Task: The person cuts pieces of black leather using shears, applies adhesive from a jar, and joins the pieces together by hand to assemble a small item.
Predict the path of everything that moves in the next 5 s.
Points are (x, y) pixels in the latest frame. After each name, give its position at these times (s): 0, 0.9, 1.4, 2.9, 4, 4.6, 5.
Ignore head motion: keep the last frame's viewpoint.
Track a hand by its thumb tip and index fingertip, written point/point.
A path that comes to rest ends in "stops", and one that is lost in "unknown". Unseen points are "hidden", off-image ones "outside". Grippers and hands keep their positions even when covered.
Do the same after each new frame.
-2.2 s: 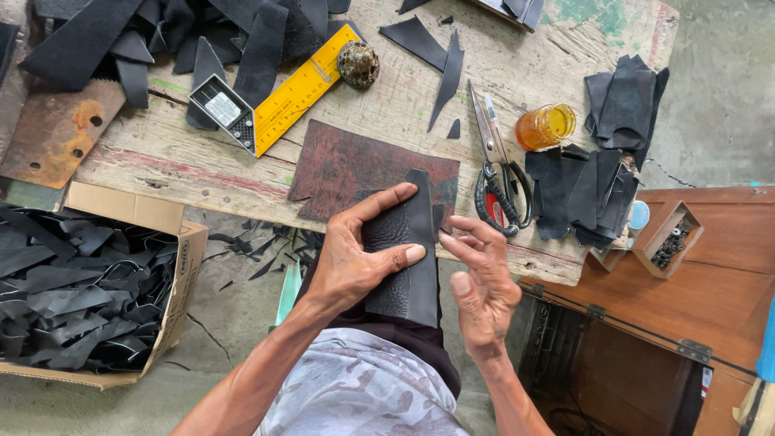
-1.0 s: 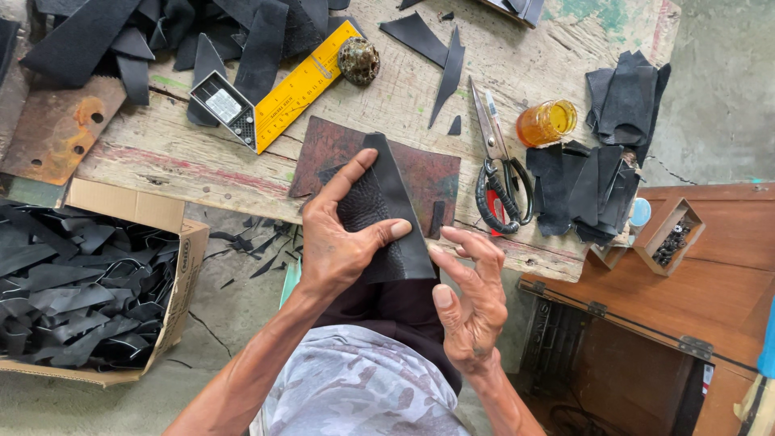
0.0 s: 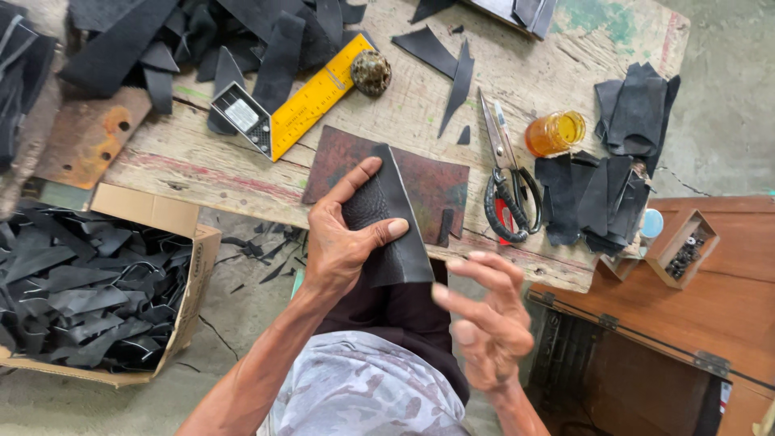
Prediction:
folded textured black leather piece: (390, 220) (396, 217) (412, 197) outside stops
mottled round lump: (371, 73) (371, 73) (371, 73) (371, 73) (403, 253) (384, 254) (380, 241)
left hand: (407, 227)/(379, 163) (409, 220)/(387, 162) (409, 219)/(376, 159) (379, 213)/(379, 191) (392, 269)/(415, 250) (361, 257)/(382, 247) (353, 242)/(369, 230)
right hand: (457, 318)/(441, 280) (444, 315)/(434, 251) (448, 273)/(491, 219) (634, 35)/outside (403, 281)/(411, 239) (402, 293)/(407, 264) (391, 283)/(401, 263)

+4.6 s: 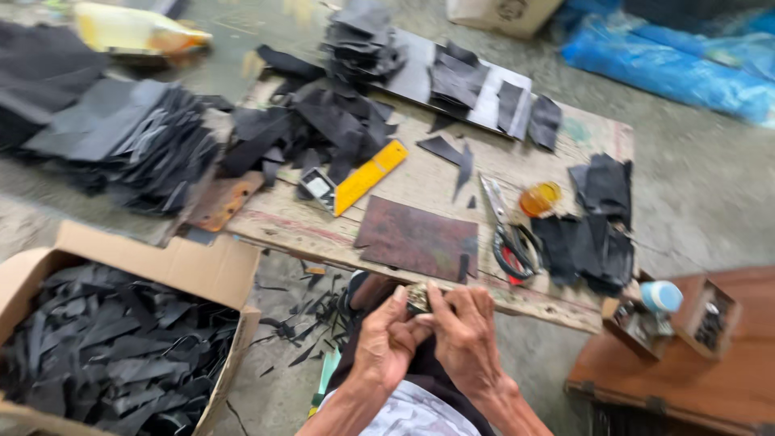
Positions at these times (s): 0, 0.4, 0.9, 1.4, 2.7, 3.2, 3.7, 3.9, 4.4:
black leather piece with diagonal seam: (458, 76) (458, 76) (458, 76) (458, 76) hidden (467, 191) (433, 246) (433, 246) (437, 252)
mottled round lump: (418, 300) (415, 292) (390, 281) (252, 243) (286, 227) (280, 223) stops
left hand: (399, 293)/(416, 289) (393, 288)/(405, 283) (358, 272)/(380, 272) (271, 230)/(246, 220) (289, 227)/(258, 201) (294, 249)/(299, 244) (338, 264)/(336, 244) (383, 246)/(369, 218) (417, 251)/(404, 209)
right hand: (431, 319)/(432, 288) (421, 304)/(427, 285) (399, 311)/(388, 275) (391, 277)/(380, 252) unknown

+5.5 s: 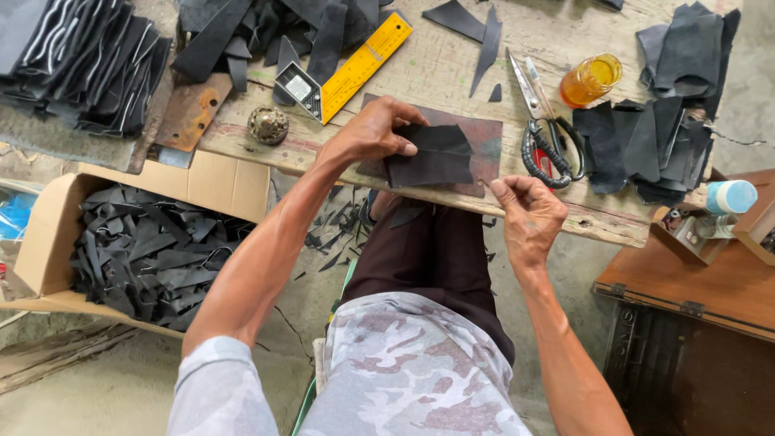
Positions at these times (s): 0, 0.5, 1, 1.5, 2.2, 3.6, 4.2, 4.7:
yellow try square: (358, 70) (358, 70) (358, 70) (358, 70) (390, 69) (402, 137) stops
small black leather scrap: (487, 184) (506, 193) (526, 203) stops
left hand: (410, 150)/(425, 124) (413, 152)/(429, 122) (388, 169)/(384, 147) (385, 170)/(384, 153) (370, 82)/(367, 68) (401, 140)/(408, 130) stops
right hand: (498, 179)/(504, 169) (462, 179)/(476, 139) (450, 188)/(476, 142) (433, 200)/(421, 162) (437, 213)/(405, 172) (432, 215)/(401, 175) stops

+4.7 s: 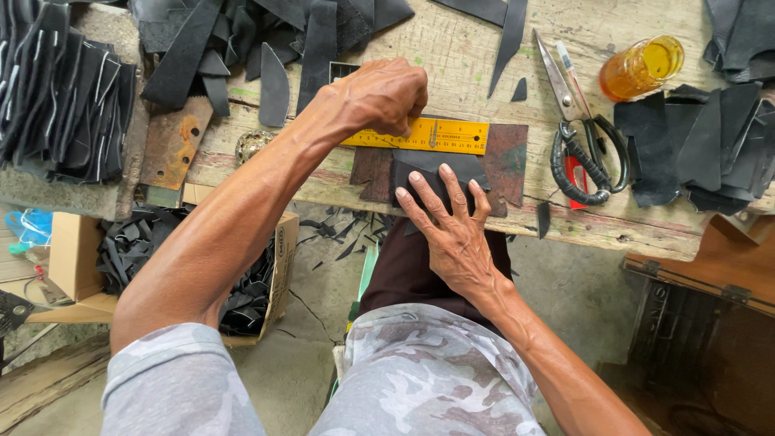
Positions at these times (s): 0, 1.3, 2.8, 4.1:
yellow try square: (402, 133) (426, 133) (450, 125) (430, 129)
clear white pen: (573, 78) (573, 78) (573, 78) (496, 150)
left hand: (400, 130)/(407, 121) (411, 119)/(413, 116) (434, 102)/(436, 107) (422, 116)/(420, 112)
right hand: (442, 228)/(400, 194) (457, 226)/(449, 196) (663, 199)/(665, 186) (487, 146)/(486, 145)

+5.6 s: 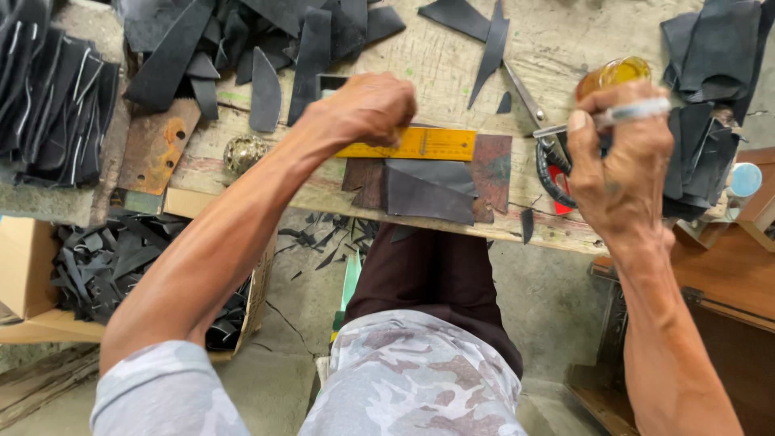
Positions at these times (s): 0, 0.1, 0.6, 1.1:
black leather piece with diagonal seam: (430, 189) (430, 189) (430, 189) (449, 182)
yellow try square: (394, 142) (379, 119) (328, 93) (328, 93)
clear white pen: (605, 117) (587, 93) (572, 55) (572, 55)
black-handled shears: (542, 127) (542, 127) (542, 127) (563, 131)
left hand: (384, 126)/(386, 126) (362, 108)/(368, 106) (375, 170)/(370, 150) (414, 198)/(414, 176)
right hand: (580, 114)/(580, 125) (568, 95)/(572, 106) (589, 75)/(600, 71) (575, 174)/(598, 137)

